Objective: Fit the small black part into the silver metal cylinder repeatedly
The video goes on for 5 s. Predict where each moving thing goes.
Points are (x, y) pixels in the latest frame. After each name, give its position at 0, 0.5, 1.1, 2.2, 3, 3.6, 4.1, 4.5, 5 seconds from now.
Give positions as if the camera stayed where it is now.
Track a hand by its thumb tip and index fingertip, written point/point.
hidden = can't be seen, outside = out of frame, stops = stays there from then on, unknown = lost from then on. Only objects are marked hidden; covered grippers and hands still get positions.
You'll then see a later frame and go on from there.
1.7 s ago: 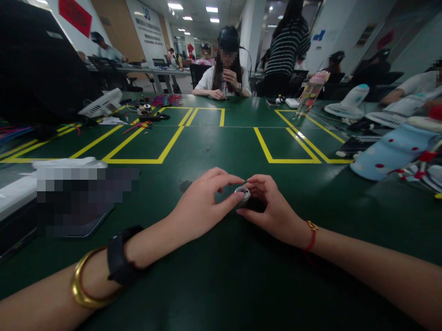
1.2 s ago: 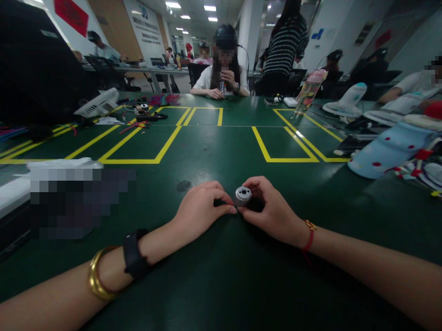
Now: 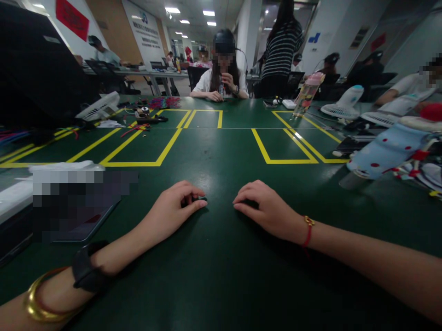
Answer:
silver metal cylinder: (353, 180) (353, 180) (353, 180) (328, 173) (241, 200) (246, 198) (347, 179) stops
left hand: (207, 202)/(206, 197) (205, 197)/(206, 197) (204, 197)/(206, 198) (206, 197)/(207, 199) (241, 191)/(245, 192) (235, 207)/(235, 204) (202, 190)/(202, 194) (201, 192)/(200, 198) (203, 195)/(204, 201)
right hand: (241, 205)/(238, 203) (358, 169)/(360, 168) (366, 171)/(369, 171) (321, 183)/(337, 165) (241, 214)/(240, 189) (248, 209)/(248, 189) (340, 180)/(358, 167) (242, 214)/(237, 203) (356, 170)/(360, 169)

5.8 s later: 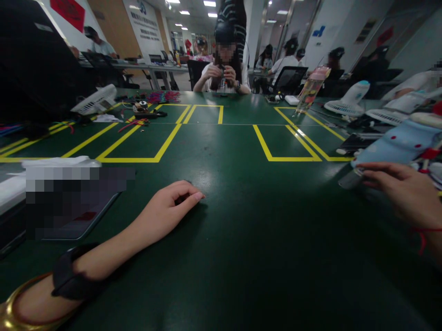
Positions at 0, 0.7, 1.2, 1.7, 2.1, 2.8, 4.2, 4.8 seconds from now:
silver metal cylinder: (351, 178) (303, 182) (242, 199) (243, 197) (245, 199) (358, 178) stops
small black part: hidden hidden hidden (240, 181) (235, 204) (234, 207) hidden hidden
left hand: (202, 196)/(203, 200) (204, 195)/(203, 200) (213, 193)/(216, 190) (236, 182)/(238, 183) (233, 204)/(234, 207) (202, 188)/(202, 190) (204, 196)/(205, 195) (204, 197)/(205, 196)
right hand: (362, 173)/(361, 166) (305, 190)/(308, 170) (245, 209)/(241, 186) (242, 212)/(242, 189) (245, 214)/(244, 190) (349, 179)/(371, 165) (373, 171)/(378, 171) (373, 173)/(372, 170)

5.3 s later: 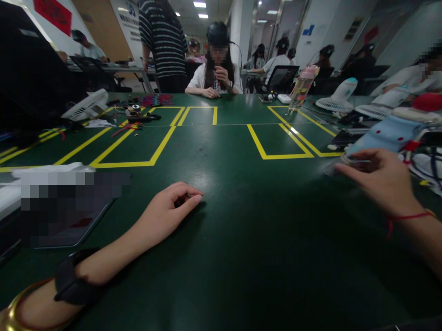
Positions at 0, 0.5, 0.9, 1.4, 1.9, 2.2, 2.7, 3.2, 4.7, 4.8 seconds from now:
silver metal cylinder: (337, 166) (236, 198) (237, 201) (237, 200) (310, 169) (342, 174) stops
small black part: hidden hidden hidden (228, 207) (227, 208) (227, 208) (240, 188) hidden hidden hidden
left hand: (201, 198)/(202, 196) (203, 198)/(204, 198) (236, 192)/(240, 191) (228, 208)/(227, 209) (198, 191)/(200, 190) (197, 190)/(197, 192) (201, 195)/(200, 198) (202, 196)/(201, 200) stops
right hand: (333, 169)/(346, 158) (237, 212)/(234, 191) (238, 213)/(237, 187) (240, 215)/(235, 191) (304, 177)/(310, 160) (334, 179)/(352, 158) (246, 194)/(243, 191) (361, 169)/(363, 167) (342, 180)/(352, 166) (342, 180)/(353, 166)

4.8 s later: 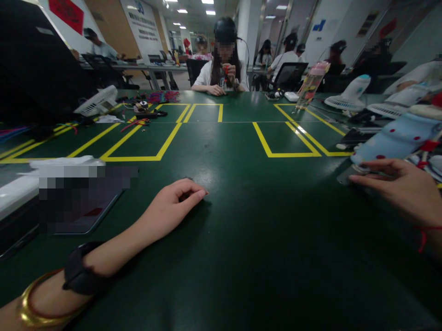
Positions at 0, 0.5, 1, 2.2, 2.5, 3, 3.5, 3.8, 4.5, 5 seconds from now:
silver metal cylinder: (350, 174) (246, 192) (243, 195) (357, 173) stops
left hand: (206, 193)/(206, 197) (208, 194)/(208, 197) (244, 186)/(246, 185) (206, 191)/(204, 191) (208, 195)/(207, 193) (201, 190)/(202, 190) (202, 193)/(203, 194) stops
right hand: (351, 179)/(363, 166) (253, 202)/(248, 182) (245, 210)/(245, 180) (348, 178)/(370, 159) (260, 206)/(254, 189) (360, 163)/(362, 159) (369, 167)/(373, 165) stops

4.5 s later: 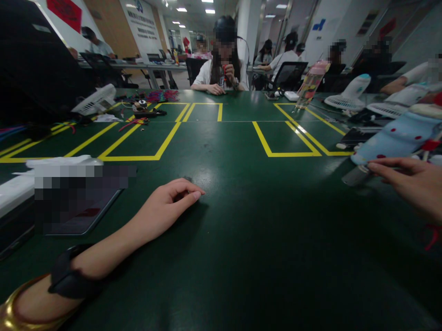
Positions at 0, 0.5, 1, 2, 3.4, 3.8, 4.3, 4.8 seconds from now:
silver metal cylinder: (356, 176) (356, 176) (356, 176) (243, 194) (342, 171) (352, 175) stops
left hand: (201, 194)/(203, 196) (201, 194)/(204, 196) (202, 194)/(204, 196) (201, 192)/(203, 193) (197, 187)/(196, 185) (196, 187)/(195, 187) stops
right hand: (370, 169)/(376, 166) (371, 169)/(375, 165) (371, 170)/(374, 166) (244, 207)/(237, 184) (334, 177)/(341, 164) (273, 196)/(270, 177) (340, 164)/(339, 161) (371, 167)/(374, 164)

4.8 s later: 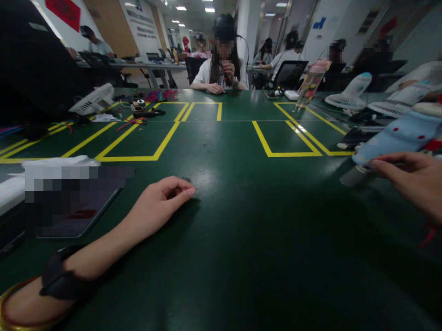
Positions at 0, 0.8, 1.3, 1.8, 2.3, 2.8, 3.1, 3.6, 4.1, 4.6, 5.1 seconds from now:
silver metal cylinder: (354, 176) (354, 176) (354, 176) (324, 172) (241, 192) (245, 192) (247, 190) (353, 175) stops
small black part: hidden hidden hidden hidden hidden hidden (236, 200) (234, 199) (245, 179) hidden hidden
left hand: (195, 191)/(194, 191) (196, 191)/(195, 192) (196, 192)/(194, 193) (197, 192)/(195, 192) (216, 193)/(218, 186) (233, 193)/(232, 193) (237, 201)/(236, 197) (192, 190)/(192, 188) (197, 193)/(196, 193) (198, 195)/(199, 196) (199, 197)/(199, 197)
right hand: (372, 167)/(376, 164) (366, 169)/(371, 166) (368, 170)/(368, 164) (323, 180)/(333, 164) (241, 207)/(243, 180) (246, 204)/(244, 184) (250, 201)/(249, 181) (344, 177)/(365, 160) (251, 183)/(249, 182) (371, 164)/(376, 163) (366, 167)/(371, 166)

